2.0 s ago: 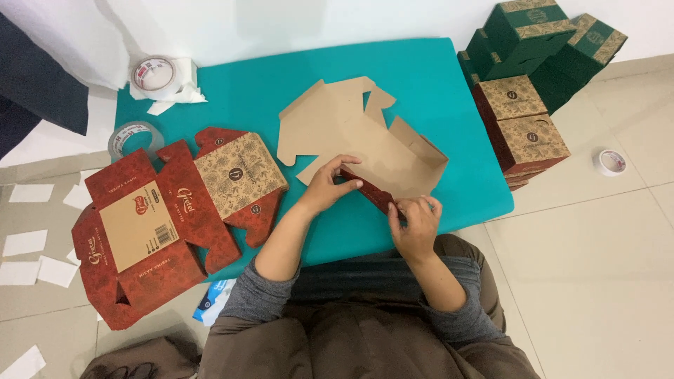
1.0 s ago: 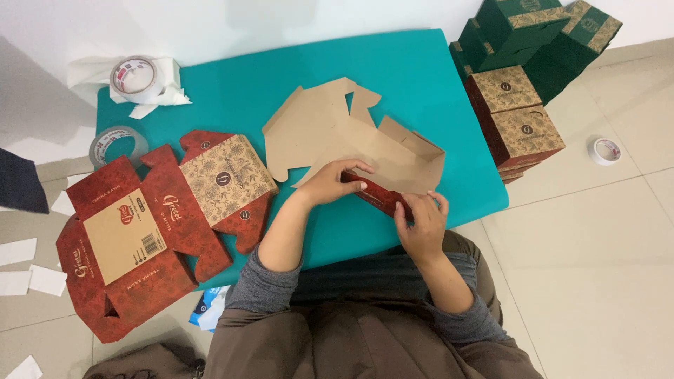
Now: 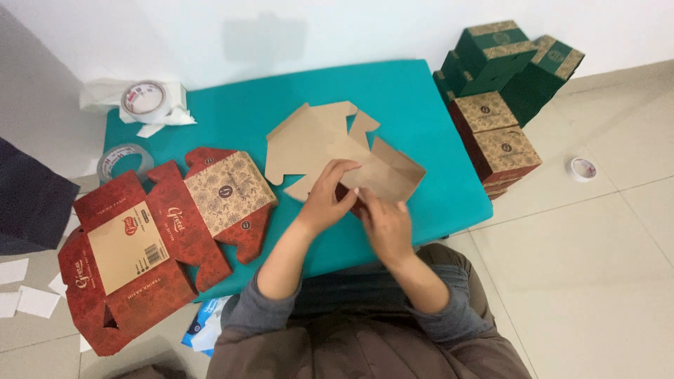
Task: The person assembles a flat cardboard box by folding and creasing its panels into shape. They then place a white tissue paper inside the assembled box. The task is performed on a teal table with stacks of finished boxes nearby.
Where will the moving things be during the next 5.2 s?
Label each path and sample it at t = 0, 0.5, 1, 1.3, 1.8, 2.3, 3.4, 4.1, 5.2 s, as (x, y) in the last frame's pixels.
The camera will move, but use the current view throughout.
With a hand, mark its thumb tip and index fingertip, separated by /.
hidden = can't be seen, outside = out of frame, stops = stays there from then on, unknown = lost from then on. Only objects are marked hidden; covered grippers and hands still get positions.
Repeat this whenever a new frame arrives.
red and brown cardboard box: (353, 163) (344, 169) (371, 163) (369, 172) (371, 179) (365, 180) (352, 175) (350, 175) (352, 186)
left hand: (354, 191)/(361, 164) (360, 240)/(342, 205) (314, 217)/(301, 190) (339, 221)/(328, 199) (326, 210)/(325, 209) (318, 207)/(320, 201) (323, 208)/(325, 208) (323, 208)/(326, 205) (313, 204)/(311, 194)
right hand: (363, 208)/(361, 189) (417, 195)/(397, 189) (360, 244)/(344, 216) (414, 209)/(412, 187) (396, 221)/(389, 220) (387, 217)/(380, 215) (349, 205)/(346, 202) (340, 208)/(331, 201) (413, 176)/(416, 155)

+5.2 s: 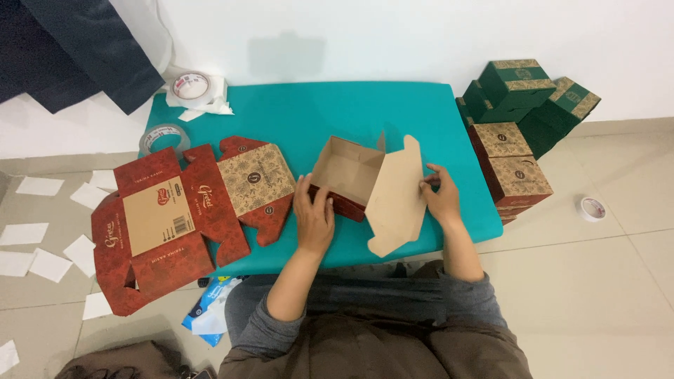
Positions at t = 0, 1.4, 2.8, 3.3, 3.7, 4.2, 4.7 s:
red and brown cardboard box: (366, 187) (328, 184) (355, 162) stops
left hand: (329, 198)/(328, 189) (326, 278)/(330, 271) (337, 213)/(342, 196) (355, 190)/(353, 186) (352, 191)/(350, 189) (352, 195)/(358, 187) (353, 195)/(360, 189)
right hand: (423, 186)/(428, 167) (380, 197)/(380, 194) (367, 196)/(368, 192) (371, 198)/(368, 186) (379, 199)/(377, 193) stops

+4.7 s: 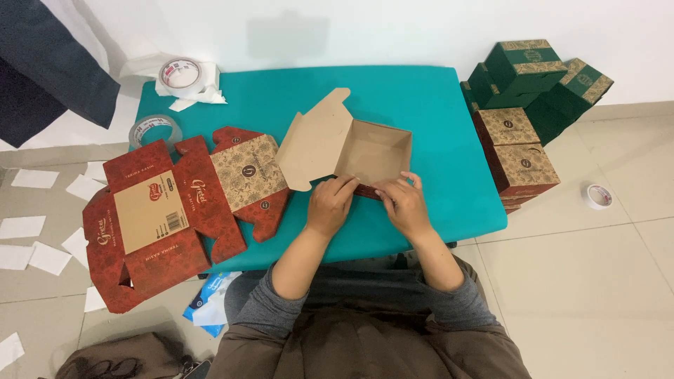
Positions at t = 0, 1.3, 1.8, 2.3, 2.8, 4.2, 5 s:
red and brown cardboard box: (353, 151) (353, 150) (365, 168) (356, 170) (359, 154) (359, 167) (364, 165)
left hand: (352, 186)/(359, 180) (359, 189)/(370, 178) (338, 181)/(338, 185) (305, 142)/(297, 140) (324, 128)/(304, 110) (336, 124)/(333, 108) (320, 102)/(326, 89)
right hand: (378, 189)/(374, 187) (376, 189)/(375, 187) (349, 226)/(345, 209) (401, 142)/(392, 131) (400, 127)/(396, 117) (377, 127)/(376, 113) (397, 105)/(389, 83)

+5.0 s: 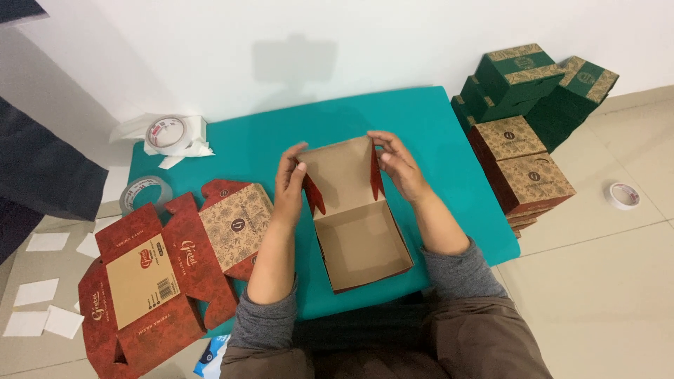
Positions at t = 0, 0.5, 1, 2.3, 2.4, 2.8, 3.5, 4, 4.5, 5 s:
red and brown cardboard box: (355, 223) (359, 235) (356, 235) (345, 215) (347, 216) (351, 225) (369, 278) stops
white tissue paper: (189, 154) (189, 154) (189, 154) (198, 138) (193, 134) (211, 160) (294, 237) (334, 245) (356, 251) (360, 256)
left hand: (300, 163)/(305, 146) (328, 161)/(324, 144) (316, 163)/(319, 147) (188, 151)/(197, 143) (188, 149)/(195, 141) (213, 167)/(194, 145) (300, 236)/(285, 227) (320, 242)/(306, 242) (347, 244)/(329, 239) (343, 249)/(333, 237)
right hand: (382, 155)/(370, 131) (349, 155)/(348, 147) (373, 150)/(372, 150) (381, 159)/(379, 141) (384, 160)/(380, 141) (390, 154)/(381, 147) (321, 263)/(325, 246) (370, 240)/(365, 223) (370, 267)/(371, 244) (399, 246)/(387, 244)

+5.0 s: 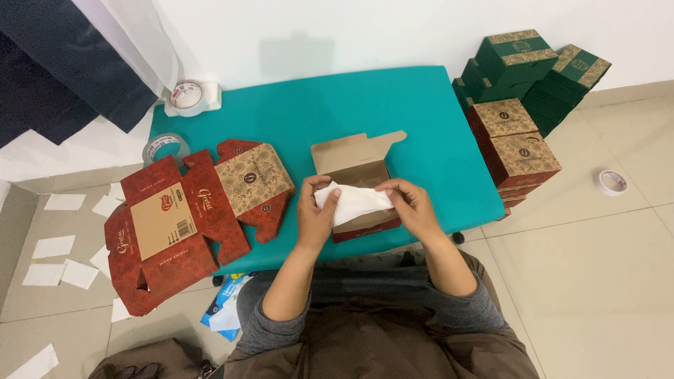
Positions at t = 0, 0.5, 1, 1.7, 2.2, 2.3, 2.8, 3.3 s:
white tissue paper: (354, 201) (361, 204) (365, 190) (366, 205) (369, 190) (366, 182) (364, 200) (363, 209)
left hand: (338, 189)/(330, 178) (355, 204)/(351, 193) (348, 188)/(342, 199) (337, 217)/(347, 205) (346, 195)/(353, 178) (343, 189)/(343, 161) (341, 204)/(343, 182) (340, 207)/(342, 202)
right hand: (389, 191)/(378, 189) (378, 194)/(380, 193) (389, 171)/(403, 165) (385, 197)/(380, 190) (386, 183)/(379, 183) (387, 175)/(383, 174) (381, 188)/(375, 189) (376, 194)/(375, 190)

